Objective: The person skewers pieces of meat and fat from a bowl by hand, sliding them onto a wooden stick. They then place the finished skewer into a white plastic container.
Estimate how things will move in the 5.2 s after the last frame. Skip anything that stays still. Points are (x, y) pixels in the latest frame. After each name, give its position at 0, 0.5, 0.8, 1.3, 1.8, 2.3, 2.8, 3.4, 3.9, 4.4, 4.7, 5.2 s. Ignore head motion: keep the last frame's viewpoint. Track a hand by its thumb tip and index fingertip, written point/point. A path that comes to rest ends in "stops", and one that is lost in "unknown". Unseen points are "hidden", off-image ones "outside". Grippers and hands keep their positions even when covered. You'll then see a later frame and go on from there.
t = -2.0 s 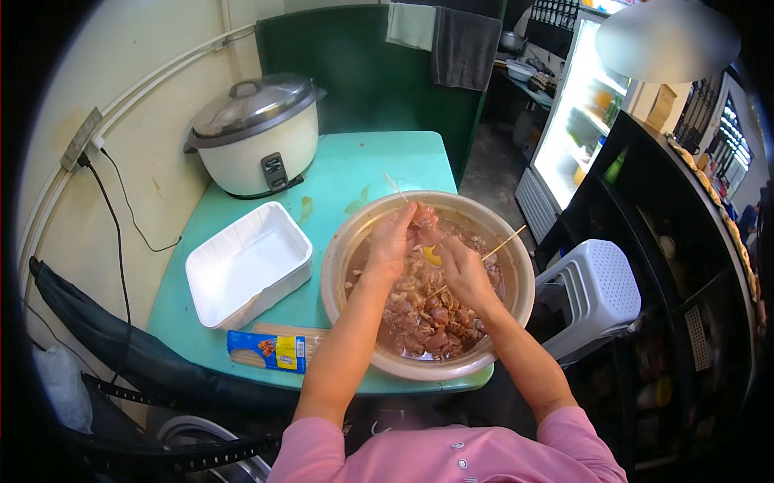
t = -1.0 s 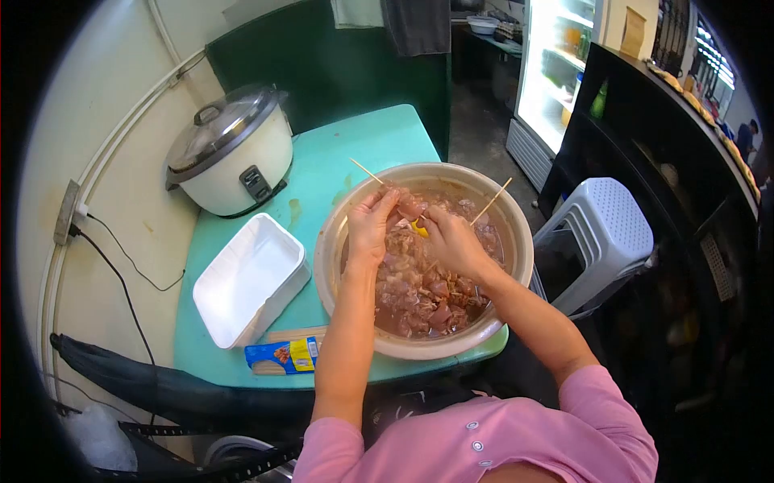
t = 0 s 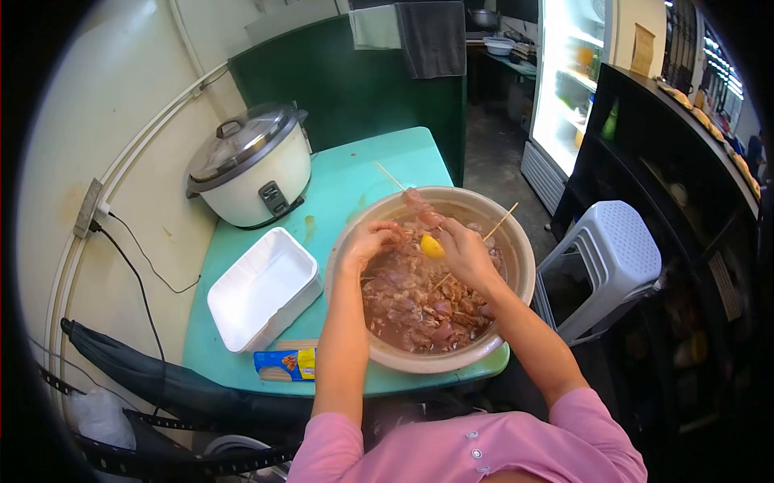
small raw meat piece: (394, 234) (394, 226) (388, 222) (389, 234) (385, 231) (377, 226) hidden hidden hidden hidden hidden hidden
left hand: (391, 227)/(397, 226) (390, 219)/(394, 216) (388, 216)/(392, 211) (386, 227)/(389, 226) (383, 224)/(382, 209) (382, 221)/(383, 213) (415, 227)/(414, 223) (387, 230)/(384, 220) (381, 265)/(384, 256) (392, 266)/(397, 261) (394, 274)/(396, 268) (393, 252)/(399, 249)

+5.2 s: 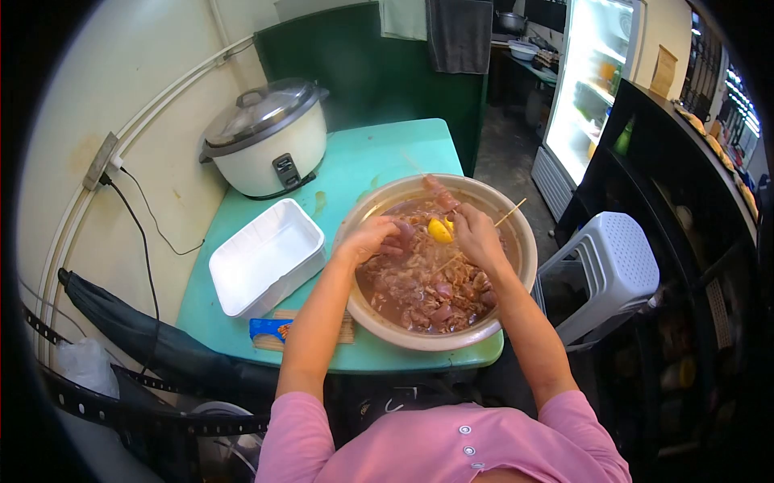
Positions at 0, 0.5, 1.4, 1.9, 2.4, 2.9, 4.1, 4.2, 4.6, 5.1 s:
dark raw meat piece: hidden hidden (436, 258) (401, 243) (401, 234) (399, 219) (431, 226) (433, 226) (429, 226) (437, 226)
left hand: (402, 230)/(408, 228) (401, 219)/(399, 214) (436, 275)/(441, 265) (404, 236)/(412, 231) (406, 223)/(416, 215) (402, 220)/(405, 213) (433, 221)/(427, 213) stops
right hand: (458, 210)/(455, 210) (458, 211)/(453, 209) (459, 211)/(456, 212) (457, 211)/(452, 209) (458, 212)/(455, 211) (458, 213)/(454, 211) (446, 223)/(445, 223) (446, 222)/(445, 222) (441, 222)/(441, 224) (449, 219)/(447, 225)

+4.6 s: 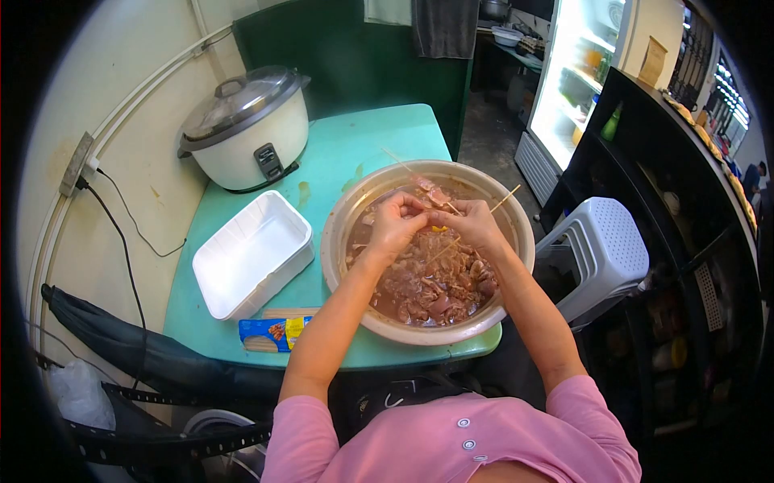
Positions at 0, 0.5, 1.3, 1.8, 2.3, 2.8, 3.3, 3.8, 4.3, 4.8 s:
wooden skewer with meat: (431, 191) (440, 184) (453, 172) (454, 170) (455, 171) (457, 168) (420, 192) (423, 193) (450, 204) (462, 195)
dark raw meat piece: (424, 215) (432, 215) (426, 212) (420, 213) (415, 214) (397, 215) (416, 219) (393, 206) (368, 200) hidden
left hand: (428, 210)/(422, 203) (426, 210)/(422, 203) (417, 208)/(413, 204) (412, 207)/(409, 204) (409, 207)/(406, 205) (398, 208)/(395, 201) (418, 198)/(429, 207) (391, 200)/(388, 189) (372, 198)/(374, 190) (376, 196)/(375, 188)
right hand: (437, 211)/(437, 212) (445, 207)/(442, 213) (450, 196)/(445, 204) (452, 198)/(447, 202) (452, 198)/(448, 202) (454, 190)/(448, 198) (428, 212)/(423, 202) (449, 212)/(443, 214) (471, 224)/(465, 227) (479, 219)/(472, 220)

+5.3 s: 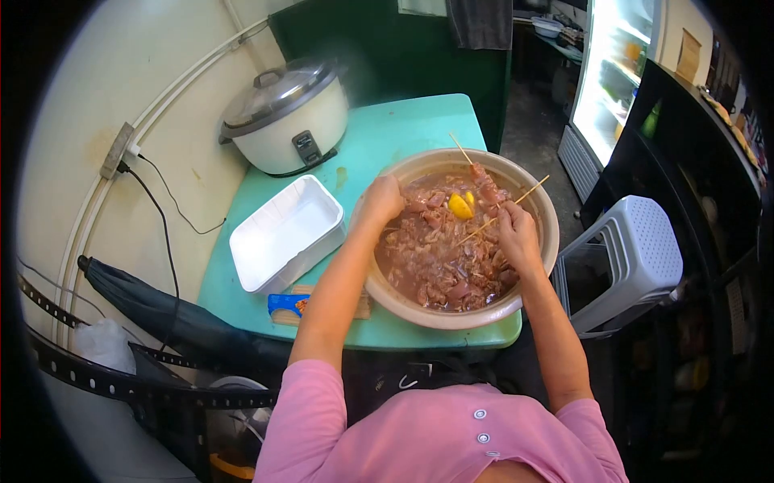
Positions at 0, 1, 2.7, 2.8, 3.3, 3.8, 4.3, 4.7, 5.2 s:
wooden skewer with meat: (484, 184) (484, 188) (481, 191) (474, 187) (471, 191) (468, 195) (458, 209) stops
pale fatty meat piece: (418, 192) (432, 187) (436, 185) (434, 190) (424, 187) (427, 185) (416, 186) stops
left hand: (403, 195)/(400, 189) (436, 172)/(442, 177) (436, 176)/(442, 177) (430, 177)/(439, 177) (426, 174)/(428, 171) (424, 171)/(427, 164) (408, 167)/(410, 166) (408, 167)/(409, 166) (419, 166)/(413, 163)
right hand: (501, 208)/(495, 211) (501, 212)/(496, 208) (496, 214)/(491, 215) (493, 211)/(488, 211) (494, 212)/(489, 216) (492, 217)/(488, 220) (486, 224)/(482, 227) stops

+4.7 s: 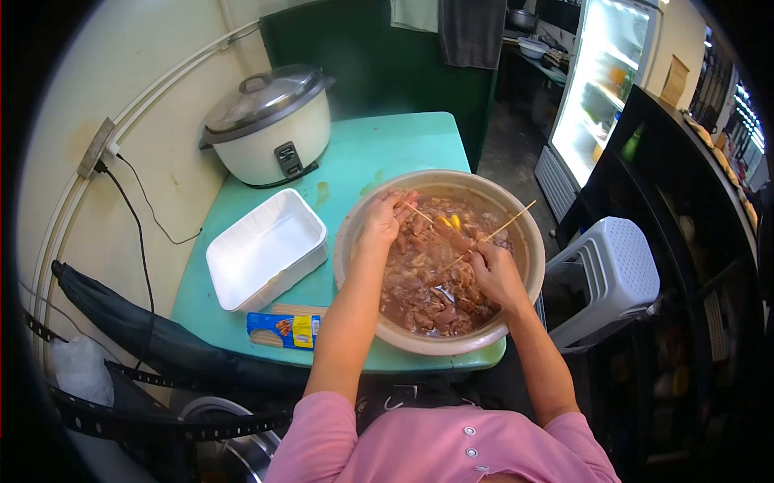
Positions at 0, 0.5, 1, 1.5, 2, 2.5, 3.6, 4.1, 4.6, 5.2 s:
pale fatty meat piece: (403, 208) (405, 210) (412, 214) (425, 211) (402, 205) (406, 199) (416, 204) (410, 202) (411, 202) (430, 205)
left hand: (397, 188)/(397, 187) (408, 188)/(401, 183) (416, 193)/(414, 188) (416, 185)/(420, 186) (376, 180)/(411, 184) (400, 180)/(412, 179) (411, 188)/(415, 180) (401, 180)/(412, 180) (402, 181)/(415, 181) (418, 183)/(431, 182)

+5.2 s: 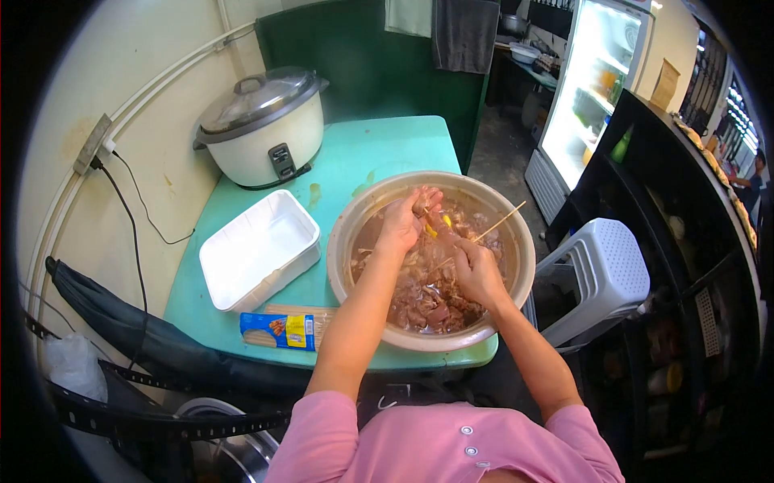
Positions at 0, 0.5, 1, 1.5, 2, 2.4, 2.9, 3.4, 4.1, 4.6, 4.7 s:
pale fatty meat piece: (422, 205) (413, 205) (402, 206) (404, 206) (407, 204) (412, 205) (419, 201) (419, 203) (423, 201) (430, 204) (429, 204)
left hand: (411, 184)/(424, 183) (396, 183)/(414, 184) (390, 185)/(401, 183) (388, 184)/(398, 183) (392, 179)/(403, 181) (399, 184)/(408, 184) (410, 183)/(421, 184) (411, 187)/(421, 188) (415, 185)/(430, 189) (425, 189)/(434, 193) (425, 190)/(434, 193)

